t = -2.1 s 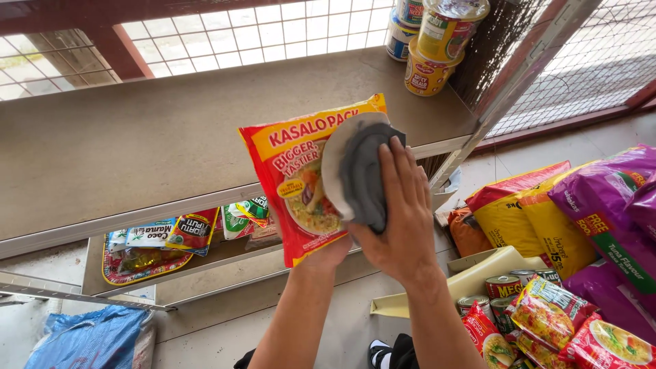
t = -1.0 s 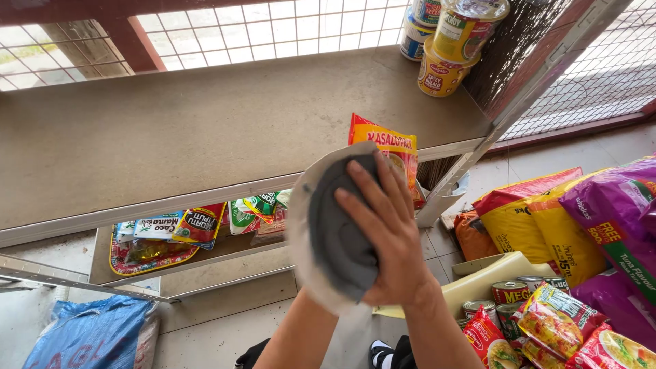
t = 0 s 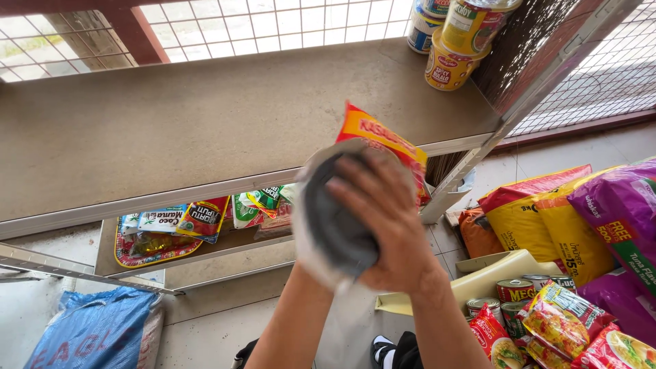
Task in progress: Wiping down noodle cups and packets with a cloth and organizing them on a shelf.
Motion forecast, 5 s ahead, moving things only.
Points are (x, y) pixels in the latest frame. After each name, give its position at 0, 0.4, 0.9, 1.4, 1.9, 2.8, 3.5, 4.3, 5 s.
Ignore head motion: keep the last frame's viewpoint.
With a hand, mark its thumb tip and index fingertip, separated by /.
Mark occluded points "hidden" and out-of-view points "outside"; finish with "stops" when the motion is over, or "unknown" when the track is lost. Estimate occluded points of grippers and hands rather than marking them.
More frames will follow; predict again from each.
large red and yellow Kasalo Pack noodle packet: (375, 169) (358, 228) (368, 177) (374, 178) (369, 178) (362, 170) (356, 196) (379, 179) (358, 195)
round gray cloth: (343, 213) (395, 182) (359, 204) (356, 217) (339, 250) (333, 239) (396, 178) (348, 231) (397, 176)
left hand: (327, 198)/(350, 173) (354, 192)/(389, 186) (336, 176)/(374, 156) (322, 174)/(368, 167) (324, 172)/(371, 160) (311, 199)/(342, 172) (305, 189)/(353, 164) (325, 193)/(356, 170) (307, 176)/(360, 157)
right hand: (339, 256)/(326, 190) (367, 226)/(395, 151) (350, 264)/(345, 188) (356, 240)/(362, 169) (341, 282)/(325, 215) (335, 271)/(325, 197) (369, 223)/(391, 158) (343, 258)/(345, 188) (373, 206)/(412, 142)

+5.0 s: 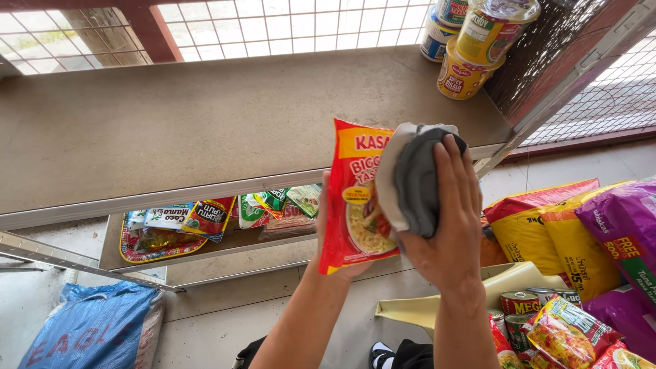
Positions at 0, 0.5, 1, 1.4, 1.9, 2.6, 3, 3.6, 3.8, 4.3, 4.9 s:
large red and yellow Kasalo Pack noodle packet: (375, 197) (368, 194) (388, 177) (392, 180) (399, 185) (389, 185) (385, 195) (371, 206) (384, 184) (365, 199) (439, 220)
round gray cloth: (418, 180) (397, 188) (365, 228) (368, 246) (378, 232) (373, 235) (389, 217) (419, 179) (348, 237) (397, 211) (489, 159)
left hand: (325, 175)/(381, 159) (336, 180)/(379, 161) (347, 200)/(376, 178) (353, 185)/(382, 176) (346, 166)/(404, 172) (328, 178)/(381, 172) (323, 181)/(377, 167) (314, 185)/(376, 170) (315, 186)/(361, 161) (334, 181)/(372, 164) (417, 218)/(388, 166)
right hand: (391, 209)/(436, 147) (383, 213)/(421, 153) (361, 256)/(380, 177) (365, 272)/(363, 202) (365, 289)/(359, 221) (361, 291)/(352, 225) (360, 253)/(373, 198) (401, 204)/(456, 151) (340, 279)/(356, 196) (381, 252)/(391, 175) (527, 214)/(483, 179)

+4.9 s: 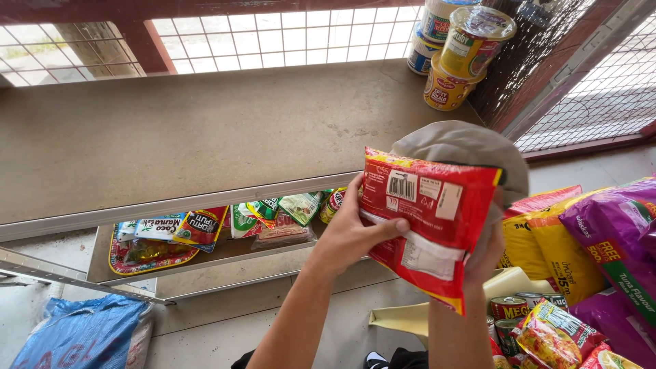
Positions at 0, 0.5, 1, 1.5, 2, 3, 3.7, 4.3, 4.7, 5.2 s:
large red and yellow Kasalo Pack noodle packet: (425, 223) (390, 191) (367, 176) (344, 176) (374, 194) (379, 197) (338, 193) (341, 178) (317, 184) (353, 203)
round gray cloth: (472, 164) (512, 186) (360, 214) (331, 227) (360, 212) (354, 212) (378, 182) (335, 218) (398, 199) (424, 196)
left hand: (404, 222)/(376, 172) (363, 196)/(365, 181) (305, 185)/(351, 173) (337, 189)/(375, 178) (343, 199)/(380, 185) (331, 194)/(356, 188) (302, 189)/(336, 170) (327, 201)/(346, 187) (298, 191)/(323, 177) (304, 191)/(347, 175)
right hand: (508, 216)/(466, 183) (541, 200)/(498, 186) (353, 245)/(354, 184) (333, 263)/(326, 200) (354, 241)/(359, 182) (338, 259)/(332, 202) (363, 211)/(374, 166) (324, 259)/(322, 200) (396, 218)/(386, 174) (438, 196)/(408, 186)

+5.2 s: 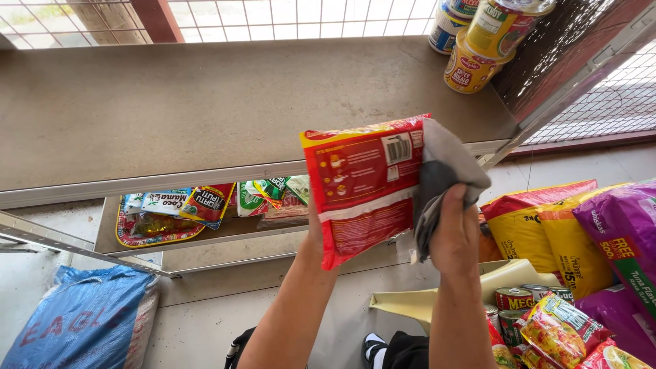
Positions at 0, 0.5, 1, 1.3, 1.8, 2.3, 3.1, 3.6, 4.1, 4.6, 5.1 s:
large red and yellow Kasalo Pack noodle packet: (369, 189) (374, 185) (352, 185) (394, 186) (424, 169) (395, 112) (370, 14) (370, 7) (380, 6) (346, 33) (346, 33)
round gray cloth: (445, 184) (381, 192) (393, 200) (435, 177) (489, 217) (482, 198) (488, 204) (487, 200) (479, 200) (379, 232) (336, 338)
left hand: (318, 174)/(364, 159) (330, 172)/(363, 158) (332, 169)/(372, 162) (377, 172)/(395, 154) (408, 192)/(376, 158) (372, 146)/(355, 113) (337, 23)/(338, 0) (339, 20)/outside (358, 42)/(335, 3) (490, 277)/(484, 226) outside/(623, 336)
right hand: (461, 186)/(427, 173) (377, 223)/(365, 170) (412, 200)/(387, 181) (450, 188)/(413, 163) (502, 194)/(463, 169) (538, 191)/(503, 167) (545, 197)/(523, 182) (543, 193)/(522, 172) (536, 193)/(512, 173) (408, 201)/(383, 210) (345, 329)/(333, 340)

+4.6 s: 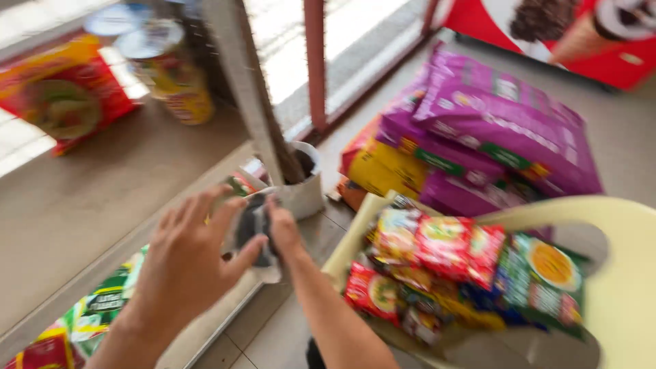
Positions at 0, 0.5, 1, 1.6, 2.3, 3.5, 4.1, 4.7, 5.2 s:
round gray cloth: (256, 234) (222, 343) (262, 338) (304, 351) (211, 270) (167, 260) (170, 266) (141, 307) (176, 261)
small red noodle packet: (437, 271) (437, 271) (477, 286) (383, 223) (190, 275) (169, 273) (176, 267) (210, 222) (201, 259)
left hand: (261, 240)/(240, 201) (430, 323)/(438, 252) (456, 303)/(453, 294) (338, 211)/(350, 205) (150, 238)/(180, 232) (125, 247)/(175, 221) (138, 244)/(177, 225) (173, 256)/(202, 230) (174, 247)/(211, 227)
right hand: (272, 198)/(258, 213) (223, 331)/(227, 346) (262, 316)/(259, 319) (293, 308)/(290, 302) (232, 259)/(218, 255) (166, 300)/(161, 254) (168, 307)/(163, 241) (141, 343)/(126, 282) (165, 298)/(184, 224)

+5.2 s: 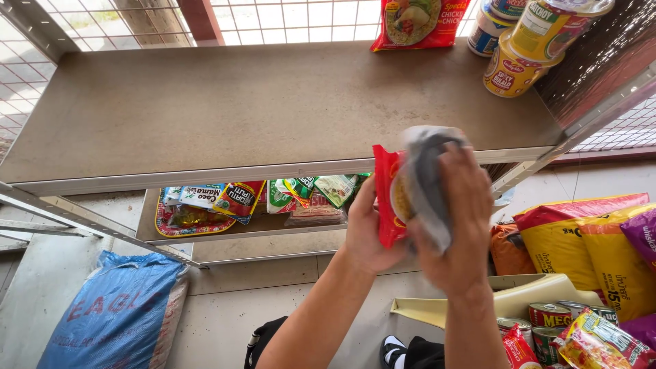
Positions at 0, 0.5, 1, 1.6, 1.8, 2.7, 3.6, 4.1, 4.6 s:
round gray cloth: (433, 184) (444, 184) (458, 184) (380, 211) (451, 179) (417, 195) (379, 208) (414, 200) (478, 185)
small red noodle packet: (402, 193) (406, 194) (413, 193) (426, 168) (401, 189) (393, 189) (434, 173) (392, 214) (426, 213)
left hand: (377, 173)/(418, 167) (375, 175)/(420, 163) (376, 172)/(423, 160) (362, 193)/(390, 178) (361, 170)/(410, 156) (369, 174)/(408, 166) (363, 193)/(395, 171) (383, 180)/(416, 180) (394, 178)/(446, 181)
right hand: (414, 213)/(450, 154) (434, 205)/(445, 160) (456, 204)/(458, 159) (367, 257)/(369, 194) (442, 198)/(461, 154) (405, 233)/(416, 177) (382, 250)/(376, 189) (398, 237)/(424, 173) (464, 204)/(493, 167)

